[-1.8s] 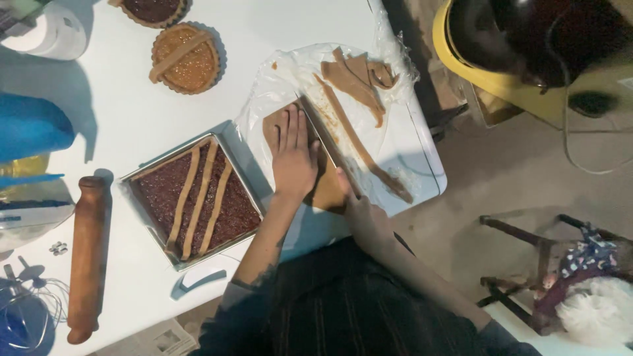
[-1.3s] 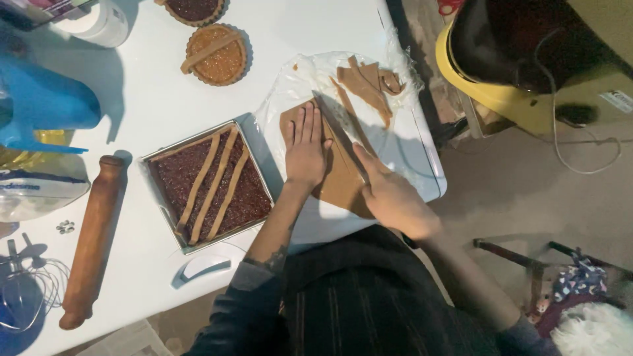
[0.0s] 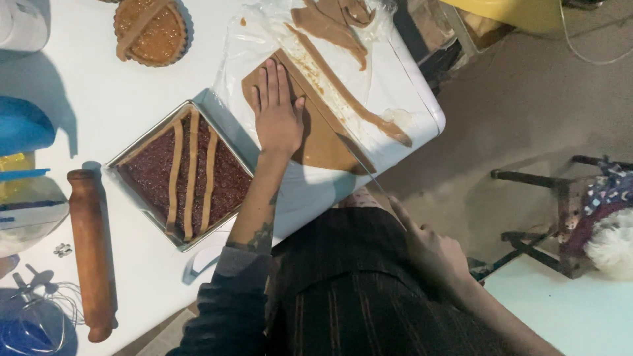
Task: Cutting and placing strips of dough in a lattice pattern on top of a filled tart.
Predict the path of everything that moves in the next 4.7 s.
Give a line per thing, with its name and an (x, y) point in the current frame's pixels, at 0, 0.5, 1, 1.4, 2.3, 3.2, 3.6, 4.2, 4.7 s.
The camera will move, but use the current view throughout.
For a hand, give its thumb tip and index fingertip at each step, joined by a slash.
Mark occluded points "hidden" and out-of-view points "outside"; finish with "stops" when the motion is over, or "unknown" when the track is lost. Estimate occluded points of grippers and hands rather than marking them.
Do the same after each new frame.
large kitchen knife with black handle: (378, 186) (378, 188) (381, 197) (410, 175) (373, 175) (376, 176) stops
left hand: (302, 97)/(277, 66) (302, 97)/(278, 65) (301, 99)/(275, 67) (298, 101)/(266, 64) (360, 170)/(331, 134) (357, 170)/(330, 132) stops
right hand: (409, 239)/(401, 196) (399, 240)/(399, 202) (402, 225)/(395, 205) (419, 213)/(424, 189) (392, 227)/(393, 192) (398, 225)/(396, 189) (401, 224)/(399, 188) (402, 227)/(398, 186) (399, 224)/(397, 192)

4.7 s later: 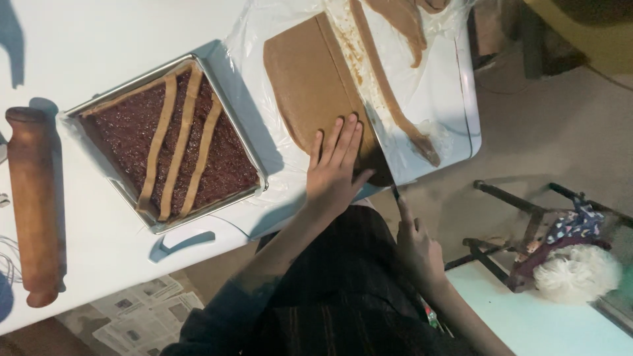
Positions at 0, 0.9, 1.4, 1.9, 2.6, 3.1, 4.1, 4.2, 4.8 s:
large kitchen knife with black handle: (390, 176) (404, 195) (449, 163) (446, 139) (433, 62) (407, 47) (403, 76) stops
left hand: (372, 175)/(358, 125) (371, 178)/(360, 130) (388, 168)/(378, 122) (389, 97)/(390, 92) (354, 35)/outside (297, 55)/outside (302, 27)/outside (300, 32)/outside (304, 24)/outside
right hand: (398, 230)/(406, 199) (405, 226)/(419, 202) (450, 204)/(462, 162) (457, 187)/(459, 143) (438, 127)/(438, 83) (421, 108)/(429, 66) (329, 16)/(313, 3) (326, 23)/(315, 4) (325, 27)/(325, 12)

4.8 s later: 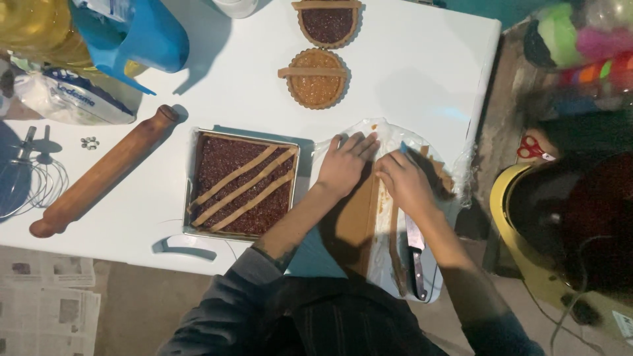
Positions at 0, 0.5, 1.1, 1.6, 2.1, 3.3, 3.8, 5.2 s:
large kitchen knife with black handle: (413, 231) (413, 231) (413, 231) (413, 231) (433, 223) (441, 259) (435, 256) (452, 251)
strip of brown dough: (374, 193) (374, 193) (374, 193) (374, 193) (380, 208) (375, 210) (374, 212) (385, 205)
left hand: (362, 162)/(375, 141) (362, 163)/(376, 140) (358, 164)/(382, 141) (377, 181)/(381, 168) (377, 174)/(379, 165) (376, 178)/(377, 169) (376, 180)/(377, 170) (380, 189)/(381, 177)
right hand: (377, 175)/(381, 169) (379, 180)/(380, 170) (387, 197)/(389, 192) (416, 219)/(429, 205) (431, 265)/(449, 246) (504, 269)/(462, 265) (502, 264)/(458, 259) (475, 275)/(466, 244)

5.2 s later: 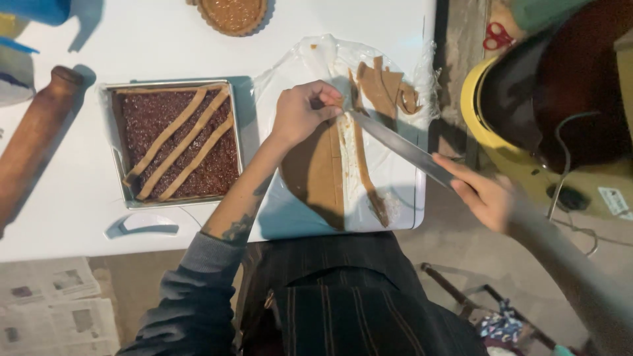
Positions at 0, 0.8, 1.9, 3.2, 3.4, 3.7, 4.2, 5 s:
large kitchen knife with black handle: (420, 160) (407, 149) (365, 128) stops
strip of brown dough: (335, 124) (338, 126) (332, 129) (347, 149) (338, 141) (345, 146) (347, 153) (202, 215)
left hand: (338, 113)/(336, 99) (332, 115)/(333, 101) (331, 115)/(331, 102) (345, 148)/(350, 133) (340, 137)/(343, 122) (343, 142)/(347, 127) (339, 148)/(340, 124) (152, 238)/(147, 223)
right hand: (453, 184)/(439, 153) (441, 170)/(424, 142) (328, 126)/(334, 114) (338, 157)/(342, 136) (327, 151)/(337, 139) (334, 153)/(339, 141) (349, 174)/(349, 165) (238, 214)/(234, 197)

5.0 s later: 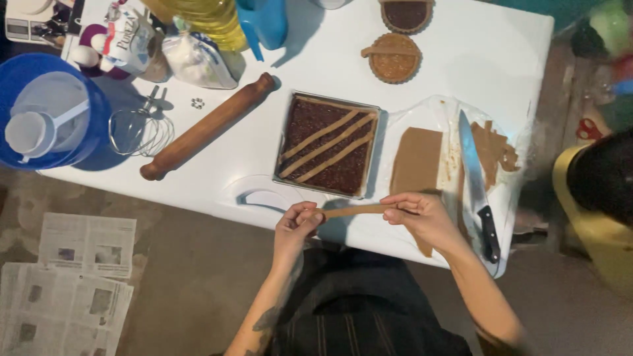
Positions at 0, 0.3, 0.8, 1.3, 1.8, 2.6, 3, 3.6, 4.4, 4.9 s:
strip of brown dough: (356, 210) (347, 209) (330, 146) (319, 139) (316, 140) (314, 142) (317, 140) (316, 142) (311, 143) (312, 136)
left hand: (317, 216)/(314, 205) (299, 219)/(297, 214) (285, 159)/(278, 154) (289, 144)/(284, 141) (287, 151)/(285, 145) (284, 152)/(284, 146) (286, 148)/(284, 146) (287, 147)/(284, 150) (282, 156)/(286, 143) (288, 150)/(285, 140)
right hand: (388, 215)/(383, 204) (362, 211)/(359, 199) (343, 136)/(343, 128) (332, 119)/(337, 110) (331, 119)/(338, 112) (330, 117)/(332, 113) (331, 115)/(333, 112) (330, 117)/(341, 115) (329, 120)/(340, 112) (327, 118)/(334, 103)

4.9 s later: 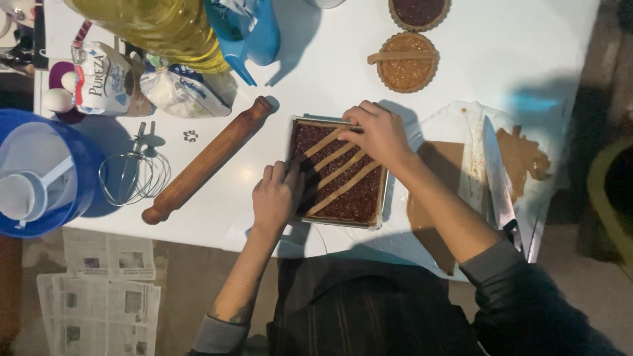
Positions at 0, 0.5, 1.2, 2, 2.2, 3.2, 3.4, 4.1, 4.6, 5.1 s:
strip of brown dough: (465, 241) (465, 241) (465, 241) (465, 241) (465, 241) (475, 245) (478, 258) (514, 315) (449, 260) (383, 199)
left hand: (299, 176)/(295, 165) (309, 188)/(305, 175) (419, 256)/(425, 245) (477, 203)/(500, 178) (475, 203)/(500, 179) (467, 209)/(495, 183) (465, 211)/(494, 185) (503, 288)/(516, 277) (406, 290)/(413, 278) (351, 227)/(349, 222)
right hand: (340, 138)/(347, 120) (493, 185)/(495, 173) (483, 223)/(484, 209) (485, 221)/(488, 209) (482, 219)/(487, 211) (496, 259)/(488, 250) (498, 291)/(494, 283) (555, 353)/(564, 340) (492, 271)/(495, 254) (403, 190)/(406, 182)

